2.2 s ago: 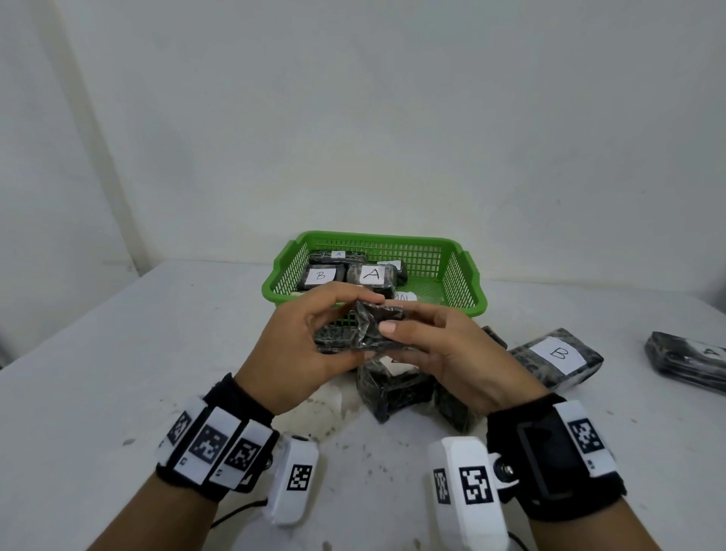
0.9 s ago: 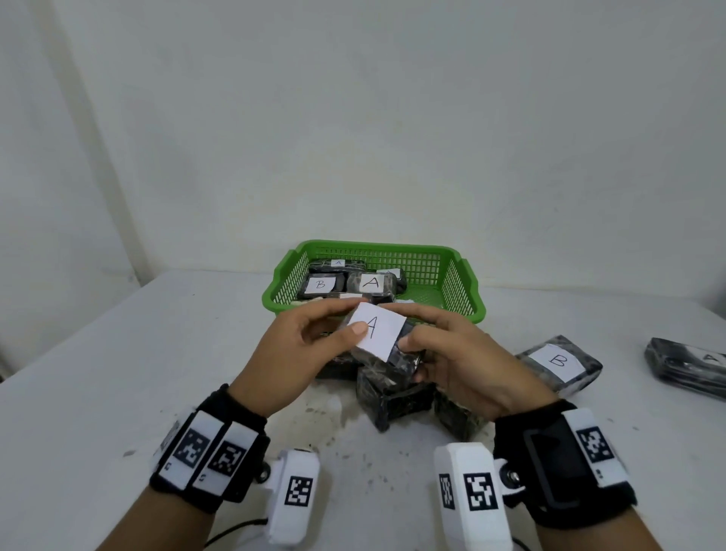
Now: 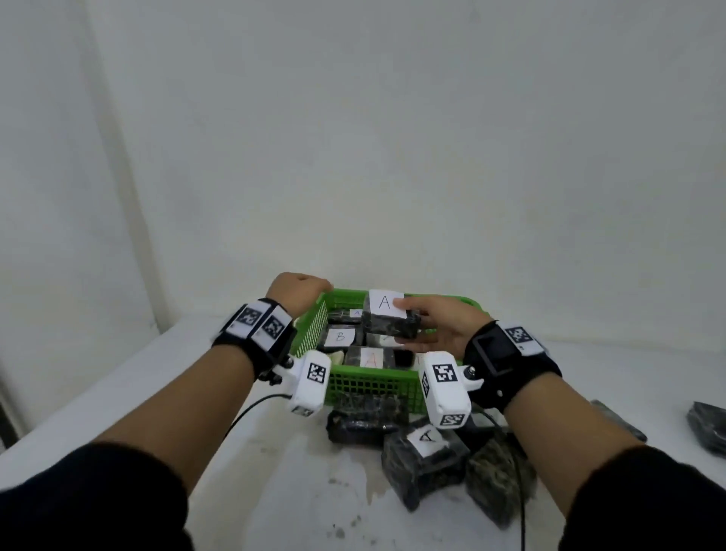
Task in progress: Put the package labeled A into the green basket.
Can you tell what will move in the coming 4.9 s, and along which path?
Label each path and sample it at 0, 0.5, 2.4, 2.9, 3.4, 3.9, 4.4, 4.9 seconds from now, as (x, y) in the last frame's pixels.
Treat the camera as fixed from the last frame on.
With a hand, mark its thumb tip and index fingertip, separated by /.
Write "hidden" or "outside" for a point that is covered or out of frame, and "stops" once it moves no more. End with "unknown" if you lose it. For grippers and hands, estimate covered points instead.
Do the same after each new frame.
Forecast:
small black wrapped package labeled A: (390, 315) (354, 303) (345, 303) stops
black wrapped block labeled A: (424, 462) (424, 462) (424, 462) (424, 462) (426, 445) (419, 429) (411, 395) (414, 374)
left hand: (332, 283)/(328, 285) (319, 292)/(314, 294) (324, 271)/(315, 274) (426, 347)/(410, 306) (438, 489)/(414, 434) (420, 448)/(416, 417) (414, 405)/(401, 394) (415, 376)/(408, 369)
right hand: (391, 307)/(396, 310) (357, 293)/(368, 299) (362, 251)/(385, 253) (418, 312)/(446, 270) (434, 464)/(437, 373) (434, 452)/(427, 402) (432, 392)/(444, 376) (435, 386)/(436, 368)

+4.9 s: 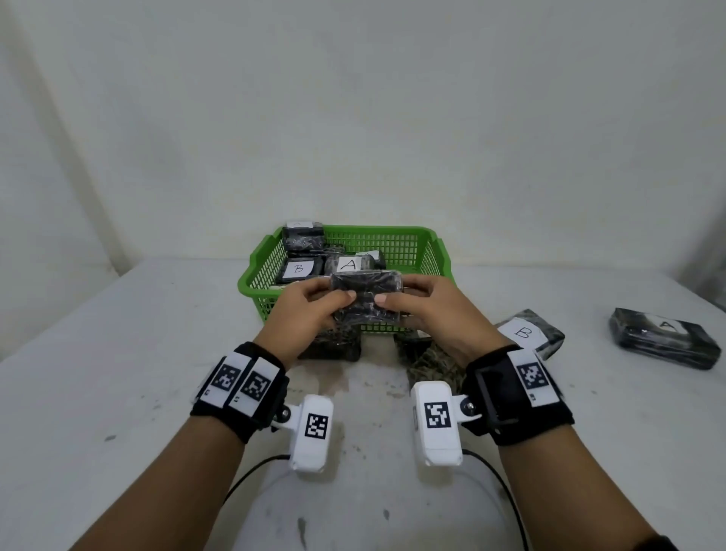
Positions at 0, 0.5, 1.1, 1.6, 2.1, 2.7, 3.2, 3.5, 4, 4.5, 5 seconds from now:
black wrapped block labeled A: (366, 296) (374, 311) (377, 313) (380, 319) (379, 319) (371, 317) (368, 311) (366, 304) (374, 312) (372, 311) (367, 298)
left hand: (356, 292)/(353, 288) (356, 309)/(359, 300) (368, 343)/(357, 284) (365, 332)/(361, 290) (365, 331)/(359, 297) (361, 323)/(356, 295) (355, 324)/(351, 287) (355, 341)/(347, 279) (351, 312)/(354, 290) (351, 318)/(352, 283) (347, 321)/(341, 279)
right hand: (376, 300)/(381, 286) (378, 310)/(387, 288) (383, 300)/(381, 304) (369, 309)/(379, 295) (370, 309)/(375, 294) (370, 314)/(376, 294) (373, 323)/(380, 284) (382, 302)/(371, 306) (370, 309)/(373, 296) (373, 310)/(379, 290) (368, 330)/(385, 271)

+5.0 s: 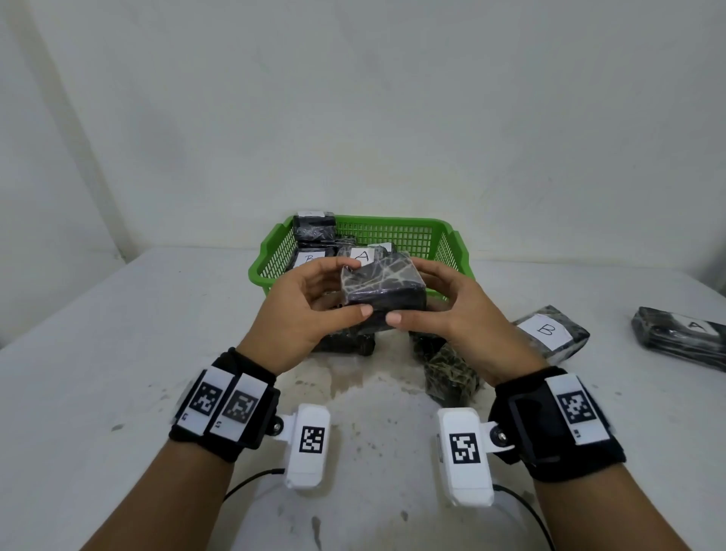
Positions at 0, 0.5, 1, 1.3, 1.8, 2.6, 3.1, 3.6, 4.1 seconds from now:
black wrapped block labeled A: (383, 290) (388, 303) (382, 305) (383, 299) (397, 289) (386, 305) (387, 297) (388, 295) (391, 308)
left hand: (365, 313)/(359, 269) (369, 308)/(368, 278) (368, 301)/(366, 280) (373, 315)/(372, 268) (382, 321)/(366, 265) (376, 308)/(373, 275) (382, 347)/(368, 259) (385, 334)/(372, 266) (373, 302)/(378, 284)
right hand: (387, 322)/(404, 261) (399, 298)/(404, 274) (391, 312)/(398, 278) (397, 301)/(400, 258) (403, 291)/(385, 288) (393, 316)/(387, 279) (396, 293)/(386, 298) (402, 289)/(383, 298) (402, 293)/(394, 281)

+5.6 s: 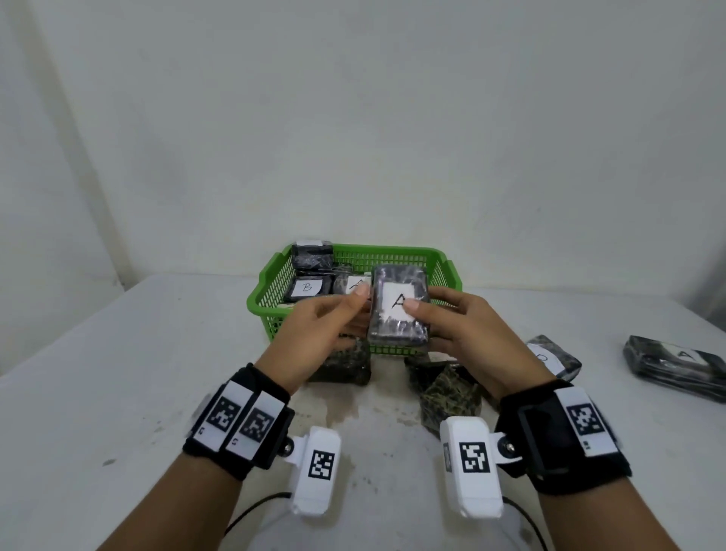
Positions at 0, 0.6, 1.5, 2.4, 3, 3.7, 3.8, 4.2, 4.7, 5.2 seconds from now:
black wrapped block labeled A: (399, 306) (389, 287) (372, 301) stops
olive camouflage package with red A label: (450, 400) (450, 400) (450, 400) (450, 400) (450, 400) (447, 379) (442, 366) (422, 342) (411, 341) (419, 345)
left hand: (364, 286)/(377, 302) (290, 275)/(280, 281) (278, 277)/(273, 280) (281, 265)/(270, 263) (449, 352)/(427, 299) (449, 395)/(448, 377) (439, 369)/(436, 344) (412, 338)/(407, 319) (411, 342)/(396, 327) (405, 350)/(403, 334)
right hand: (406, 306)/(414, 290) (390, 285)/(404, 295) (381, 303)/(393, 310) (399, 272)/(413, 254) (478, 390)/(461, 326) (453, 384)/(448, 339) (446, 365)/(448, 328) (417, 348)/(423, 322) (416, 361)/(417, 329) (426, 342)/(427, 322)

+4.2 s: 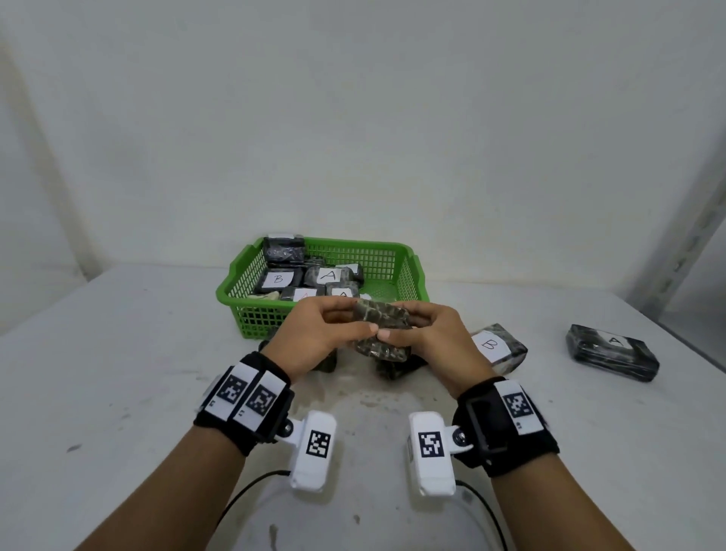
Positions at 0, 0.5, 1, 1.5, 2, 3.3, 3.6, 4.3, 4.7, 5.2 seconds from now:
left hand: (372, 326)/(369, 308) (371, 329)/(360, 316) (366, 336)/(366, 322) (367, 343)/(365, 316) (369, 341)/(368, 310) (359, 344)/(358, 314) (365, 364)/(364, 308) (365, 331)/(364, 316) (361, 350)/(358, 312) (361, 338)/(363, 317)

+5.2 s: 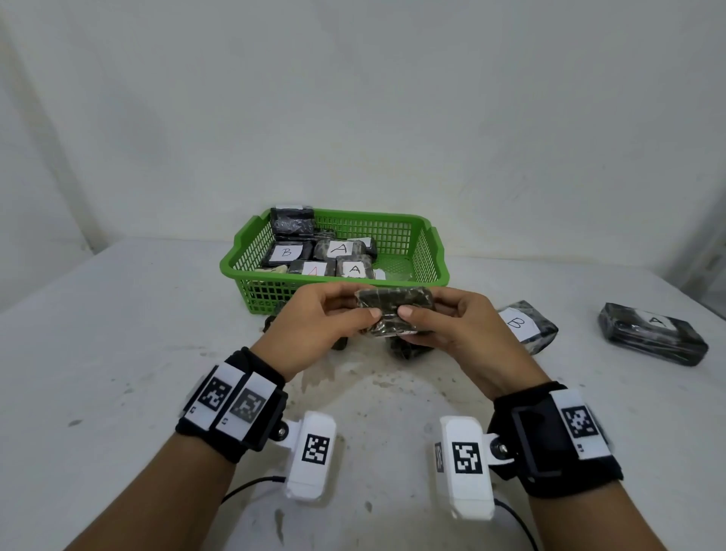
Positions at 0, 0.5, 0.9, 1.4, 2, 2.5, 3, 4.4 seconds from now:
olive camouflage package with red A label: (394, 310) (393, 312) (391, 308) (394, 298) (380, 309) (381, 311) (377, 315) (375, 300)
left hand: (375, 313)/(376, 290) (374, 305)/(374, 288) (377, 324)/(375, 290) (383, 329)/(377, 280) (378, 311)/(373, 286) (379, 331)/(373, 283) (381, 314)/(376, 273) (363, 298)/(380, 297)
right hand: (404, 312)/(400, 297) (402, 320)/(400, 297) (398, 313)/(406, 279) (409, 299)/(393, 290) (385, 315)/(383, 296) (388, 320)/(389, 289) (393, 315)/(393, 286) (407, 301)/(398, 282)

